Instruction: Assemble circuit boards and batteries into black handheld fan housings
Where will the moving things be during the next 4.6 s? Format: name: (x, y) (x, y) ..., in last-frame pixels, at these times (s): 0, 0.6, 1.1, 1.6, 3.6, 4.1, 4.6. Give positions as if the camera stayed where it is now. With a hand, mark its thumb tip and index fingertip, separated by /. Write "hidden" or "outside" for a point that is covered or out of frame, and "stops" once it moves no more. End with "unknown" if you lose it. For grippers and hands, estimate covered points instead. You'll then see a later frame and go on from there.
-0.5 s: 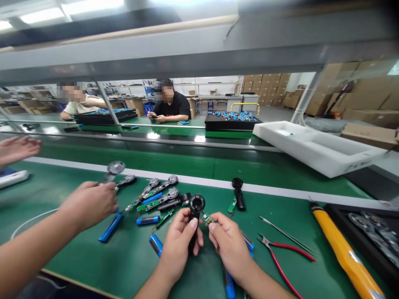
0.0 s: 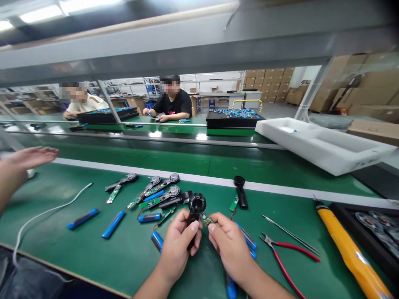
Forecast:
black fan housing with wired circuit board and battery: (195, 216) (191, 222) (189, 216) (191, 217) hidden hidden (188, 221)
left hand: (196, 221)/(195, 226) (202, 226)/(201, 225) (197, 215)/(194, 226) (190, 215)/(197, 217) unknown
right hand: (204, 222)/(204, 234) (199, 233)/(198, 235) (203, 225)/(201, 239) (202, 226)/(196, 236) unknown

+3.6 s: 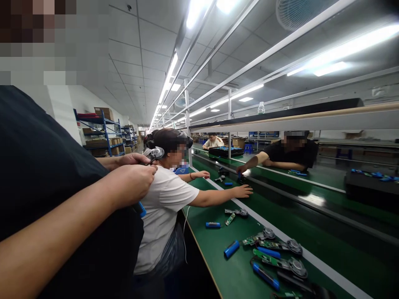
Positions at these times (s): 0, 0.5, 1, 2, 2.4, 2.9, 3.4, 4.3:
left hand: (150, 155)/(158, 161) (229, 197)/(235, 188) outside outside outside outside outside outside

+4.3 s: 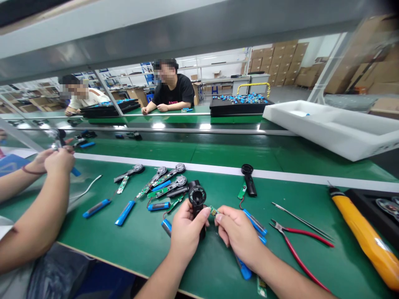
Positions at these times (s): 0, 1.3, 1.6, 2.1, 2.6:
black fan housing with wired circuit board and battery: (198, 208) (198, 204) (188, 200) (141, 191) (146, 185)
left hand: (211, 207)/(204, 209) (203, 202)/(206, 210) (185, 188)/(197, 194) (140, 179)/(152, 184) (146, 177)/(156, 186)
right hand: (215, 214)/(216, 229) (215, 215)/(216, 227) (200, 204)/(201, 216) (149, 194)/(147, 206) (152, 187)/(152, 202)

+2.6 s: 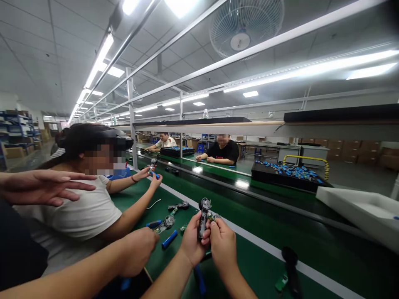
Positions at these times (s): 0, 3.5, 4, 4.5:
black fan housing with wired circuit board and battery: (204, 216) hidden hidden (215, 233)
left hand: (203, 210)/(208, 221) (38, 146)/(56, 143) outside/(9, 143) (208, 225)/(212, 226)

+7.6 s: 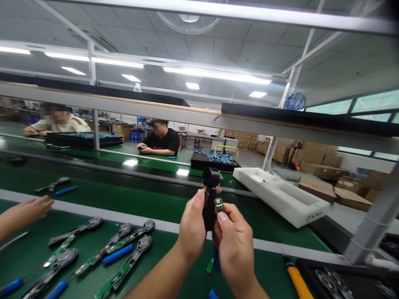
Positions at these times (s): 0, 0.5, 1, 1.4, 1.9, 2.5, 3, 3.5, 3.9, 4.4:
black fan housing with wired circuit board and battery: (210, 194) (214, 195) (213, 197) (212, 197) (209, 200) (210, 200) (204, 201) (113, 261) (162, 227) (153, 239)
second black fan housing with wired circuit board and battery: hidden hidden hidden hidden hidden hidden hidden hidden (107, 293) (121, 248)
left hand: (201, 187)/(219, 193) (227, 207)/(225, 198) (224, 210)/(217, 196) (226, 213)/(220, 204) (221, 211)/(214, 200) (228, 225)/(215, 200) (223, 226)/(214, 211) (83, 298)/(127, 256) (129, 278)/(129, 264) (114, 233)/(136, 240)
right hand: (219, 211)/(208, 215) (229, 208)/(219, 206) (226, 215)/(215, 211) (226, 218)/(214, 215) (222, 215)/(212, 216) unknown

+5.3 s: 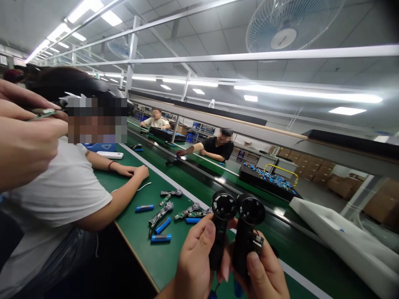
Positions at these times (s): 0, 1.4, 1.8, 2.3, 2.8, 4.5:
black fan housing with wired circuit board and battery: hidden (253, 206) (247, 204) (236, 208) (234, 219) hidden
second black fan housing with wired circuit board and battery: (220, 226) (233, 202) (223, 231) (222, 211) (220, 218) hidden
left hand: (213, 221)/(229, 229) (236, 196)/(240, 209) (234, 220)/(234, 225) (234, 238)/(221, 203) (218, 249)/(224, 212) unknown

